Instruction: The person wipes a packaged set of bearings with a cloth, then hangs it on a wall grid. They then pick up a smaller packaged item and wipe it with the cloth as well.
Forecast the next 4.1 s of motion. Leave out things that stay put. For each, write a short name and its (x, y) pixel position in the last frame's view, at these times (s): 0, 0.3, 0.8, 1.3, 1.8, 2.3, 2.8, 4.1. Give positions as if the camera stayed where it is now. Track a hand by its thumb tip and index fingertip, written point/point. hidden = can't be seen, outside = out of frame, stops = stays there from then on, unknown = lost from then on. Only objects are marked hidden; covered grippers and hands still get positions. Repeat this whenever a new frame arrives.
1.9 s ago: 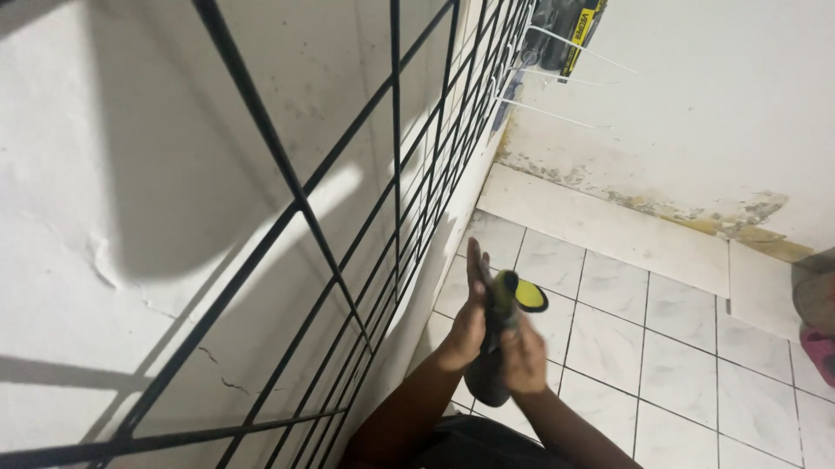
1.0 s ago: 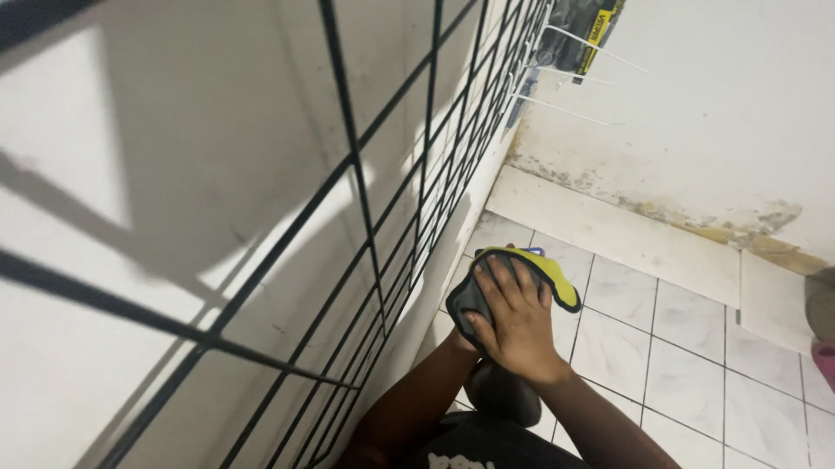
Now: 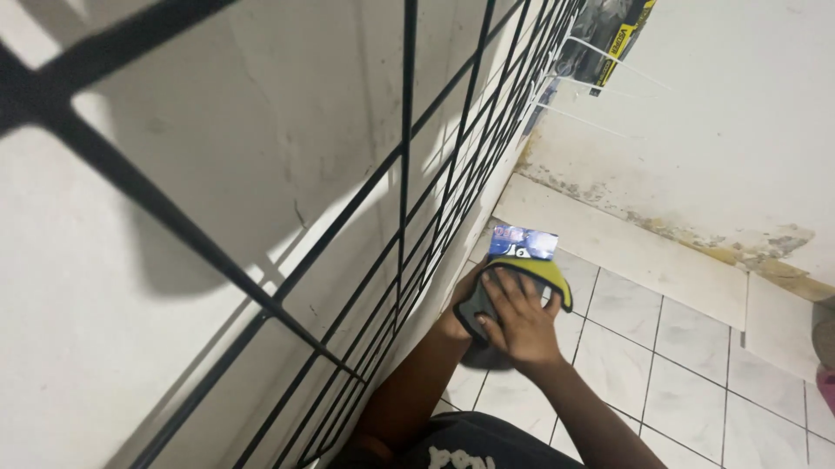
blue blister pack of metal parts: (515, 267) (517, 273) (521, 282) (513, 278) (505, 274) (513, 288) hidden hidden
left hand: (432, 288)/(470, 279) (427, 295)/(466, 290) (421, 301)/(461, 302) (472, 264)/(516, 270) (461, 259)/(515, 276) (469, 265)/(517, 273) (461, 266)/(509, 272) (456, 257)/(508, 268)
right hand: (482, 316)/(483, 277) (487, 293)/(496, 250) (483, 314)/(494, 268) (485, 312)/(501, 263) (483, 332)/(475, 302) (484, 315)/(498, 268) (481, 317)/(498, 264) (486, 311)/(492, 266)

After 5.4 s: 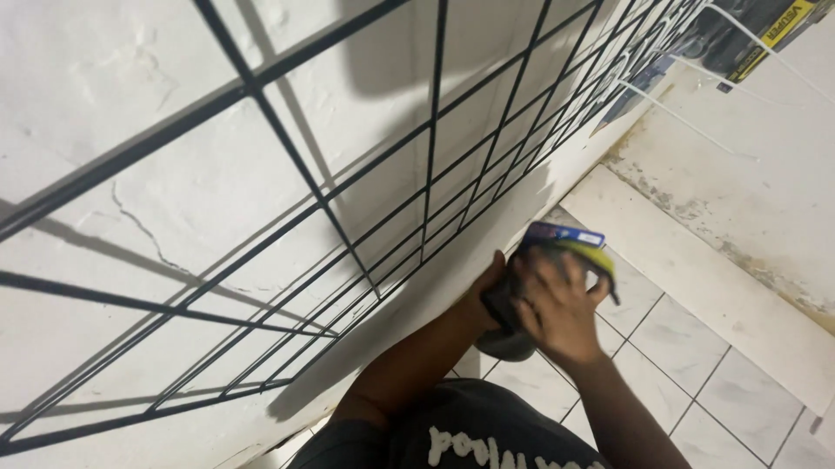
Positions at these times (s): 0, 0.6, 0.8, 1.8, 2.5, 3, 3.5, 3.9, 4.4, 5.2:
blue blister pack of metal parts: (551, 264) (559, 251) (553, 244) (552, 262) (556, 242) (583, 213) (570, 213) (565, 230) (561, 233) (574, 234)
gray and yellow cloth: (538, 292) (553, 275) (546, 288) (550, 305) (556, 290) (574, 270) (552, 287) (575, 280) (566, 271) (571, 268)
left hand: (489, 237)/(533, 248) (480, 236)/(524, 247) (486, 233)/(532, 244) (500, 244)/(545, 254) (517, 244)/(538, 237) (535, 194)/(569, 209) (528, 199)/(565, 211) (535, 231)/(559, 240) (538, 224)/(563, 232) (549, 256)/(555, 205)
right hand: (516, 300)/(514, 265) (520, 280)/(529, 238) (518, 292)/(514, 260) (516, 311)/(524, 274) (533, 283)/(572, 238) (556, 259)/(601, 219) (541, 287)/(580, 248) (577, 239)/(617, 192) (573, 240)/(623, 187) (581, 234)/(636, 186)

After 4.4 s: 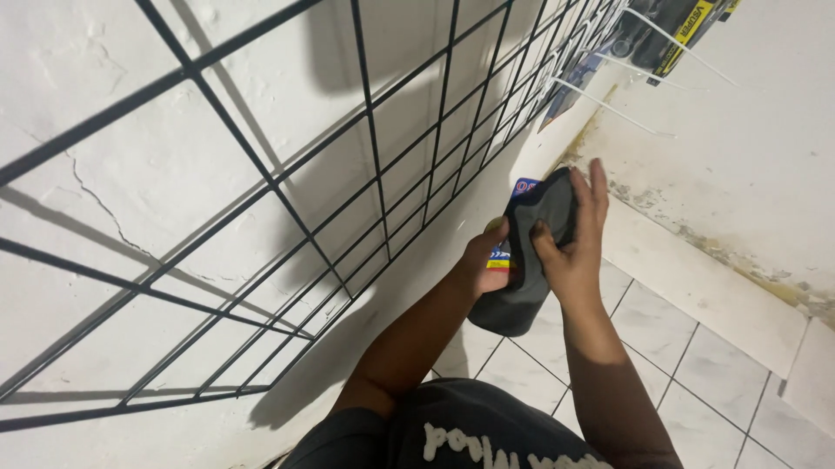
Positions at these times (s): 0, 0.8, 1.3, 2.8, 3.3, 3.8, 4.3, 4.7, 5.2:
gray and yellow cloth: (532, 253) (538, 251) (539, 241) (541, 261) (539, 270) (554, 251) (527, 279) (539, 277) (532, 281)
left hand: (507, 217)/(532, 223) (517, 242)/(518, 195) (514, 243)/(511, 184) (522, 264)/(528, 213) (513, 256)/(523, 212) (524, 260)/(522, 213) (507, 245)/(497, 217) (516, 257)/(502, 212) (519, 251)/(508, 206)
right hand: (536, 224)/(573, 169) (544, 218)/(586, 169) (531, 221)/(581, 171) (565, 216)/(610, 177) (553, 230)/(575, 221) (582, 215)/(587, 214) (562, 245)/(559, 252) (569, 249)/(566, 251) (554, 247)/(562, 241)

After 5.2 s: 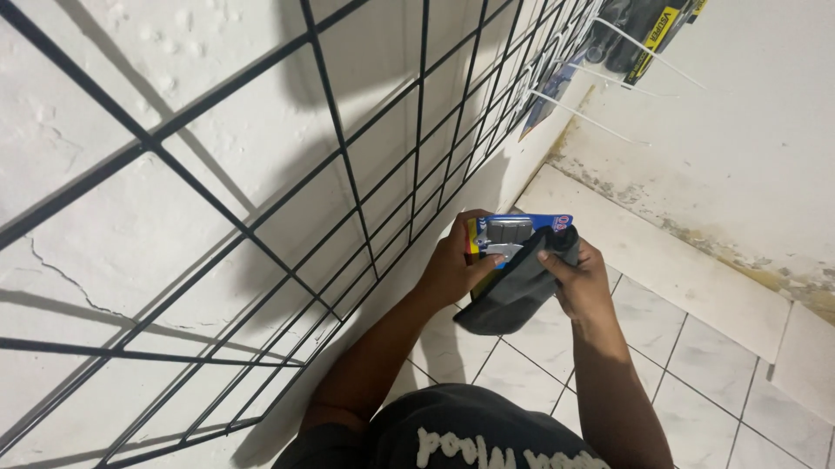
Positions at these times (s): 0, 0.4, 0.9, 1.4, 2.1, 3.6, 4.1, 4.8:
blue blister pack of metal parts: (519, 242) (525, 244) (525, 241) (523, 236) (524, 237) (514, 224) (514, 229) (523, 238)
left hand: (502, 260)/(488, 215) (514, 266)/(498, 221) (510, 260)/(489, 213) (513, 256)/(492, 223) (513, 256)/(495, 223) (500, 239)/(477, 182) (494, 234)/(470, 183) (500, 244)/(489, 191)
right hand: (537, 251)/(544, 245) (547, 237)/(552, 240) (551, 237)/(554, 233) (546, 242)/(555, 236) stops

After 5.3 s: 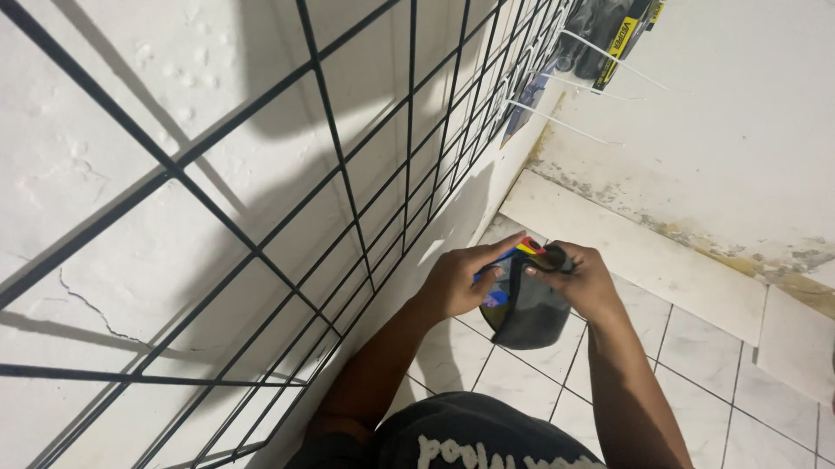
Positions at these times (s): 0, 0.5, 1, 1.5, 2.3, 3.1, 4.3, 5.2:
blue blister pack of metal parts: (514, 266) (526, 233) (516, 239) (516, 235) (519, 230) (526, 241) (520, 232) (539, 254)
gray and yellow cloth: (532, 302) (515, 277) (522, 280) (515, 281) (518, 276) (520, 284) (520, 290) (531, 291)
left hand: (495, 270)/(520, 232) (509, 260)/(484, 209) (496, 257)/(481, 223) (499, 253)/(489, 234) (501, 261)/(491, 242) (505, 276)/(502, 243) (502, 271)/(496, 239) (512, 284)/(514, 252)
right hand: (528, 274)/(539, 268) (556, 240)/(558, 236) (536, 248)/(547, 244) (522, 247)/(546, 239) (529, 250)/(536, 248) (545, 248)/(546, 250) (544, 260)/(548, 253) (534, 276)/(547, 258)

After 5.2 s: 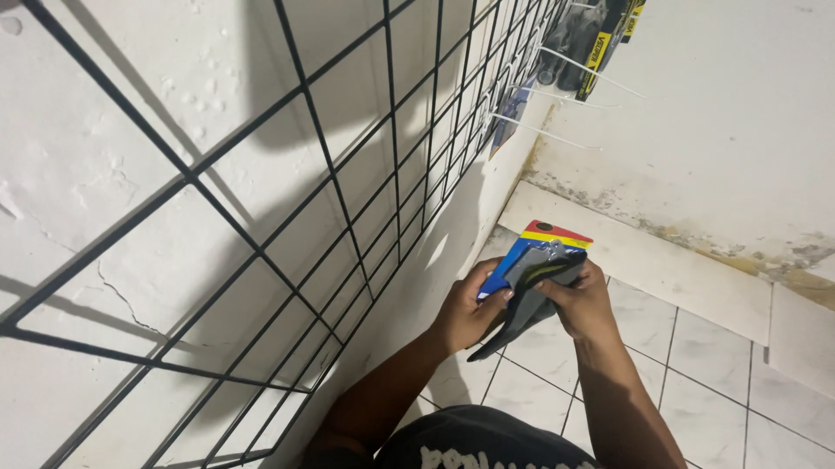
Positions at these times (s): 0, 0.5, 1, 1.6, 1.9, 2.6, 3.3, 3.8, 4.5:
blue blister pack of metal parts: (535, 261) (537, 268) (535, 268) (527, 267) (525, 261) (516, 258) (531, 239) (514, 231) (503, 229)
gray and yellow cloth: (530, 298) (530, 304) (524, 311) (532, 309) (522, 312) (522, 325) (523, 308) (497, 293) (474, 301)
left hand: (509, 292)/(510, 260) (510, 296)/(516, 267) (512, 292)/(518, 263) (504, 290)/(506, 259) (497, 285)/(500, 255) (502, 280)/(482, 232) (503, 272)/(476, 219) (497, 254)/(458, 196) (485, 246)/(475, 215)
right hand: (532, 283)/(544, 265) (536, 279)/(544, 269) (555, 268)/(552, 268) (576, 257)/(563, 261) (545, 285)/(536, 272) (542, 267)/(533, 272) (551, 267)/(556, 269) (525, 263)/(532, 255) (489, 259)/(501, 253)

